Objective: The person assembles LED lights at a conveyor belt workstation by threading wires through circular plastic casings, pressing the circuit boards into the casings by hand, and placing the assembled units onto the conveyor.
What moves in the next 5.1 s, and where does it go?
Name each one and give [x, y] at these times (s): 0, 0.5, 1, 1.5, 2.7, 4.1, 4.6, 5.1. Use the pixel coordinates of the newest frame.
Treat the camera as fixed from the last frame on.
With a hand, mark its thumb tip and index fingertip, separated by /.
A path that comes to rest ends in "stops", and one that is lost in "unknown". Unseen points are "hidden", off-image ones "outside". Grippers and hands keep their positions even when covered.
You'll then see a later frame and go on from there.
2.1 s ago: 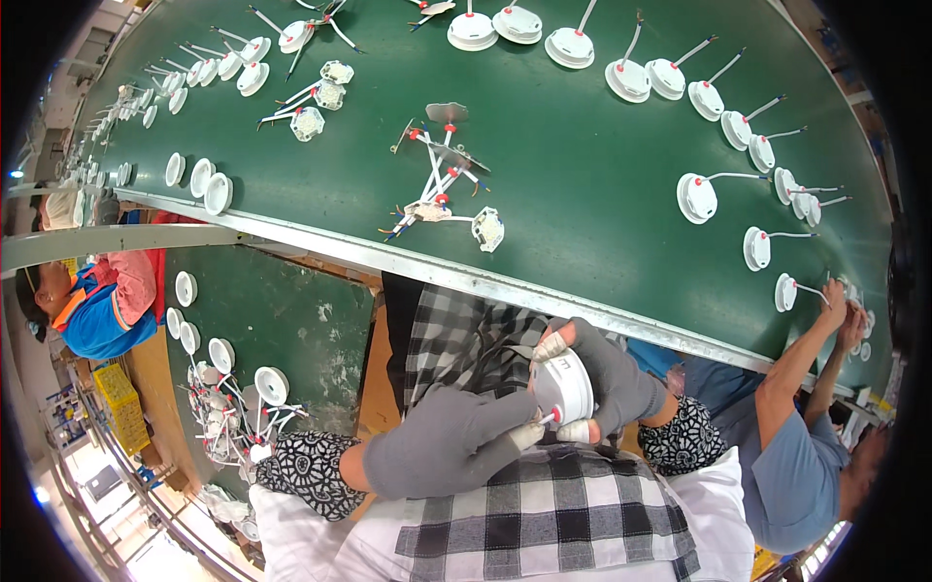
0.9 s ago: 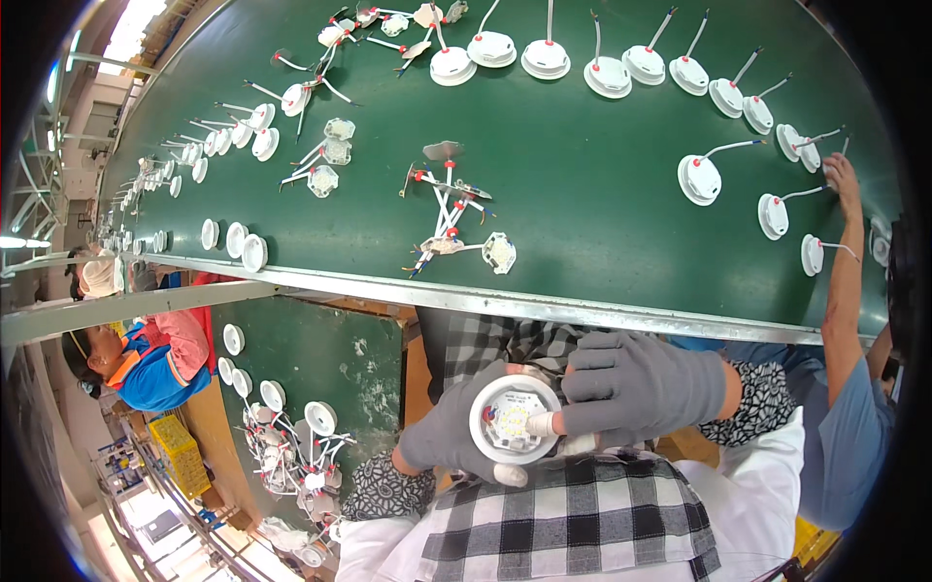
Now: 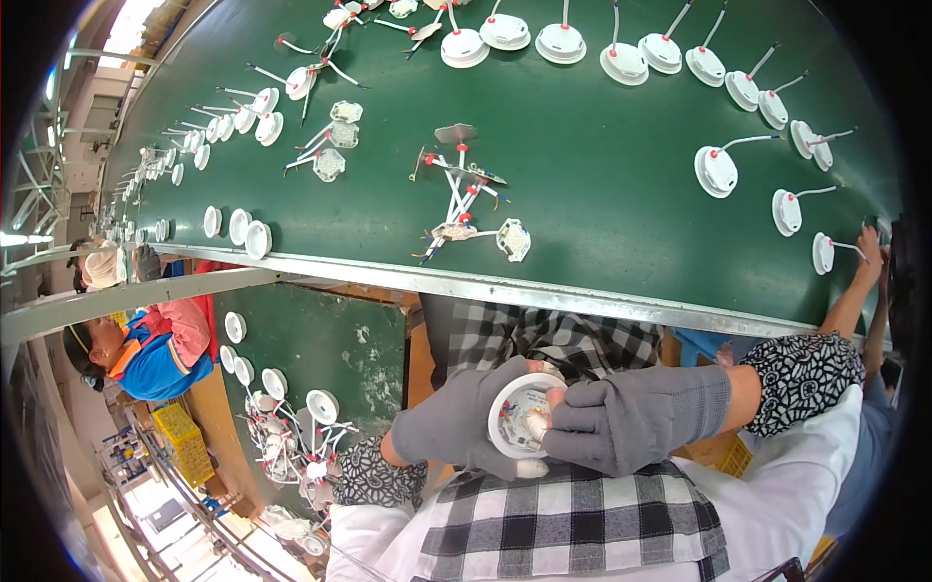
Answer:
white round LED light casing with board: [527, 416] [529, 400] [523, 393] [518, 398] [508, 387] [659, 151] [659, 175] [659, 175]
LED circuit board with wire: [418, 163] [418, 163] [418, 163] [418, 163] [418, 163] [418, 163] [406, 162] [411, 246]
left hand: [529, 477]/[547, 371] [535, 430]/[544, 353] [522, 395]/[540, 357] [536, 444]/[517, 354] [540, 431]/[513, 350] [440, 245]/[422, 210] [403, 169]/[394, 163] [392, 267]/[382, 257]
right hand: [581, 446]/[551, 435] [547, 369]/[552, 364] [564, 403]/[554, 369] [536, 382]/[524, 380] [506, 390]/[499, 361] [681, 172]/[669, 143] [621, 229]/[618, 197] [443, 265]/[424, 260]

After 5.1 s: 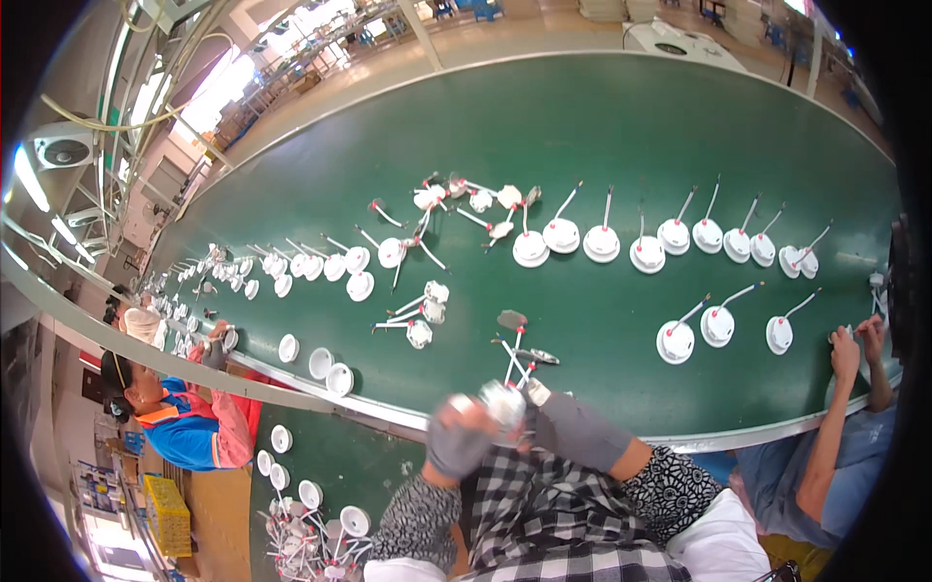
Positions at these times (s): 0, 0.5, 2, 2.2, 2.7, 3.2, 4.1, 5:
white round plastic casing: [339, 380] [339, 380] [339, 380] [339, 380] [343, 377] [381, 359] [538, 466] [479, 452]
LED circuit board with wire: [499, 403] [573, 449] [565, 457] [564, 458] [589, 423] [590, 414] [555, 422] [554, 471]
left hand: [480, 417]/[478, 409] [507, 432]/[495, 402] [522, 477]/[529, 473] [514, 485]/[522, 485] [356, 372]/[329, 366] [390, 382]/[349, 351] [542, 499]/[537, 435] [499, 463]/[460, 433]
right hand: [525, 416]/[508, 413] [568, 450]/[564, 446] [559, 448]/[551, 466] [558, 452]/[553, 465] [581, 430]/[578, 430] [582, 416]/[576, 421] [548, 427]/[535, 418] [549, 480]/[545, 477]

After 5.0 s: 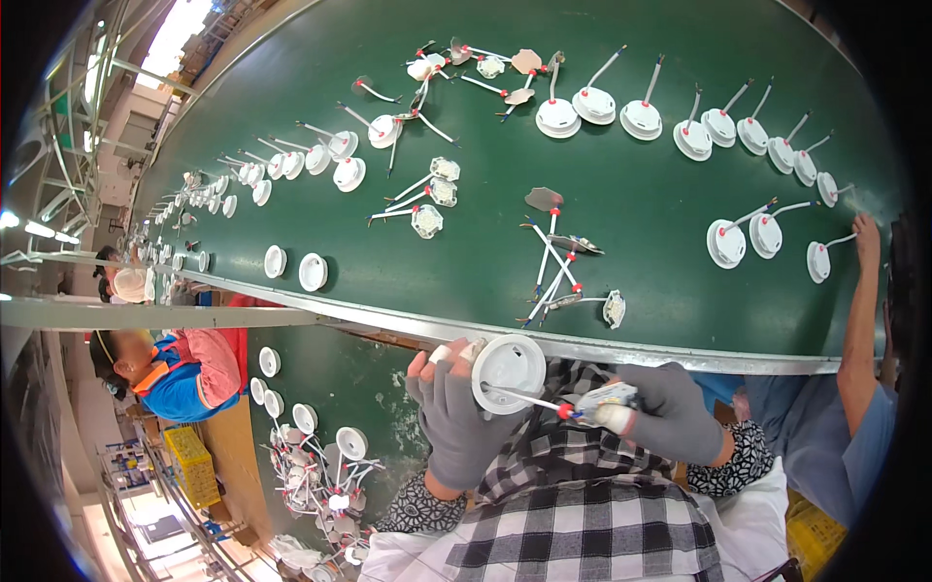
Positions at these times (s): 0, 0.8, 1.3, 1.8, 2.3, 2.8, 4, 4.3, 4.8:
white round plastic casing: [508, 374] [510, 390] [524, 400] [513, 413] [545, 405] [558, 419] [526, 429] stops
LED circuit board with wire: [606, 399] [522, 397] [532, 395] [513, 417] [555, 411] hidden [526, 432] stops
left hand: [530, 385]/[482, 349] [535, 413]/[492, 363] [498, 426]/[503, 376] [476, 425]/[492, 401] [518, 432]/[529, 422] [536, 440]/[548, 440] [531, 482]/[536, 392] [529, 495]/[538, 397] [529, 463]/[543, 403]
right hand: [604, 413]/[593, 406] [530, 435]/[551, 370] [529, 439]/[547, 350] [523, 447]/[538, 366] [541, 455]/[537, 371] [567, 462]/[540, 399] [569, 452]/[542, 442] [568, 458]/[545, 445] [563, 438]/[536, 434]

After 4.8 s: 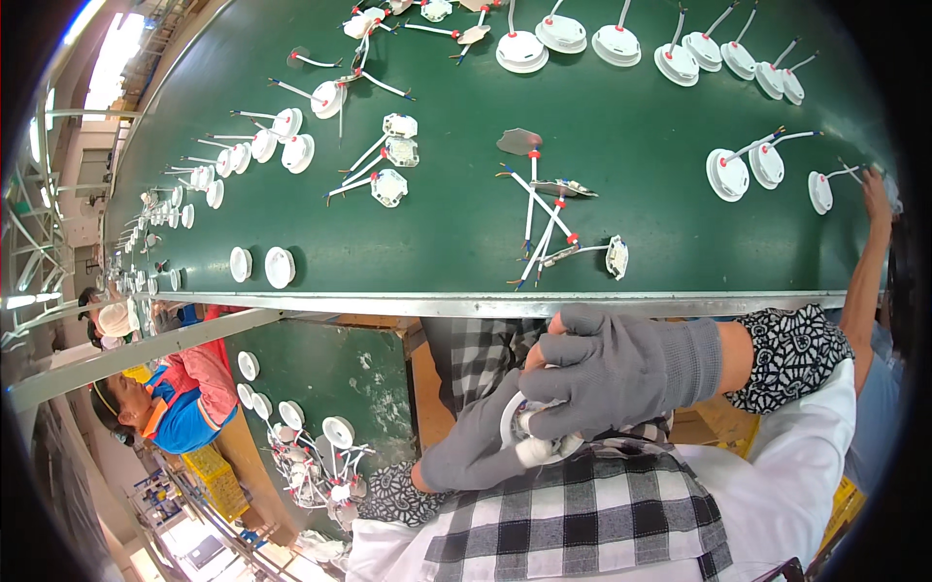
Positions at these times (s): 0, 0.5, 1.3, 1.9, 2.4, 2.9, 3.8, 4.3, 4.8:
white round plastic casing: [533, 422] [521, 397] [521, 394] [510, 391] [502, 391] [660, 286] hidden hidden hidden
LED circuit board with wire: [530, 420] [521, 399] [519, 397] [506, 392] [498, 391] hidden hidden hidden hidden
bunch of wired LED circuit boards: [425, 17] [425, 17] [425, 17] [425, 17] [425, 17] [425, 17] [425, 17] [426, 20] [431, 106]
left hand: [541, 449]/[547, 376] [520, 406]/[528, 357] [549, 443]/[516, 353] [544, 437]/[503, 355] [536, 428]/[491, 353] [532, 356]/[474, 275] [416, 176]/[424, 128] [383, 6]/[364, 9] [405, 88]/[411, 77]
right hand: [575, 415]/[544, 419] [544, 395]/[538, 380] [517, 391]/[504, 377] [509, 394]/[502, 371] [507, 384]/[495, 364] [656, 296]/[643, 269] [478, 44]/[478, 0] outside [439, 108]/[448, 77]

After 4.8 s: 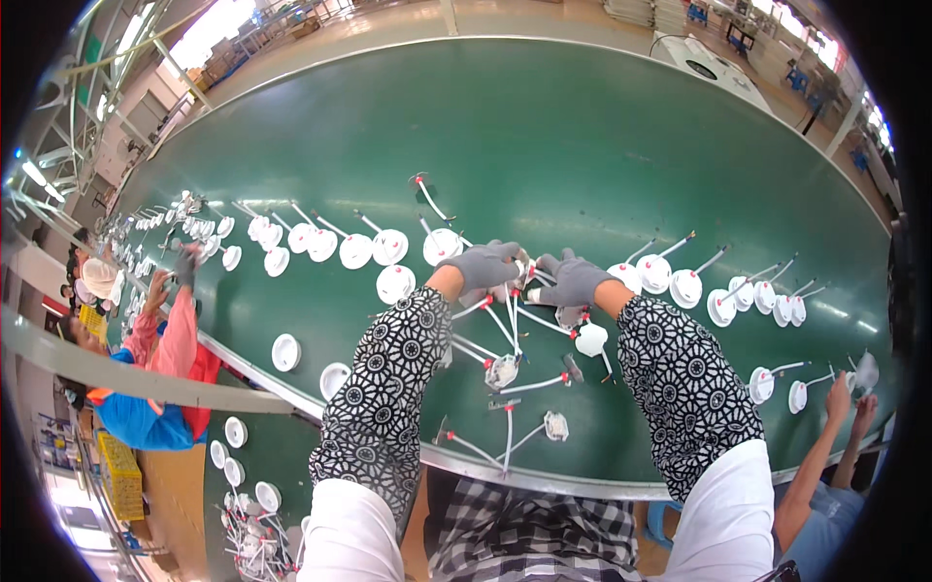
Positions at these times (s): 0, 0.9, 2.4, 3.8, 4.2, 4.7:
bunch of wired LED circuit boards: [524, 291] [500, 354] [192, 359] [271, 543] stops
LED circuit board with wire: hidden hidden hidden [579, 381] [568, 372] [491, 343]
LED circuit board with wire: hidden hidden hidden [360, 479] [411, 437] [373, 400]
left hand: [516, 272]/[517, 258] [472, 415]/[461, 343] [260, 482]/[191, 439] [362, 494]/[340, 471] [444, 445]/[440, 426] [446, 371]/[423, 334]
right hand: [534, 300]/[543, 267] [519, 374]/[536, 321] [188, 464]/[197, 440] [463, 437]/[456, 420] [545, 429]/[556, 366] [505, 269]/[526, 242]

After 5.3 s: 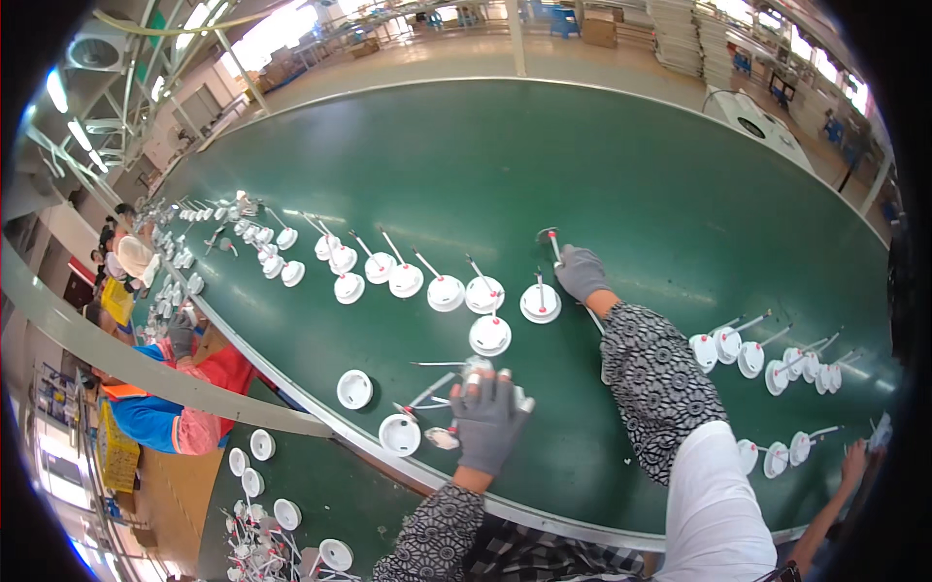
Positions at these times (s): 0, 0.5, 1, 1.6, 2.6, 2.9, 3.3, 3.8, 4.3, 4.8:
LED circuit board with wire: [517, 397] [475, 366] [435, 334] stops
LED circuit board with wire: [591, 417] [574, 449] [466, 442] stops
LED circuit board with wire: [549, 236] [567, 402] [453, 410] stops
LED circuit board with wire: [478, 370] [396, 323] [393, 333] [393, 333] hidden hidden hidden hidden hidden hidden
LED circuit board with wire: hidden hidden hidden hidden hidden hidden hidden [557, 512] [548, 539] [540, 400]
left hand: [527, 403]/[505, 373] [442, 335]/[416, 311] [440, 548]/[413, 530] outside outside outside outside [561, 540]/[561, 525] [555, 565]/[546, 559] [560, 571]/[559, 564]
right hand: [557, 265]/[565, 259] [589, 437]/[586, 425] [555, 500]/[556, 478] [601, 521]/[600, 513] [625, 490]/[633, 484] [625, 485]/[633, 479] [618, 478]/[627, 472] [623, 477]/[633, 468] [621, 485]/[631, 479] [615, 500]/[622, 492]

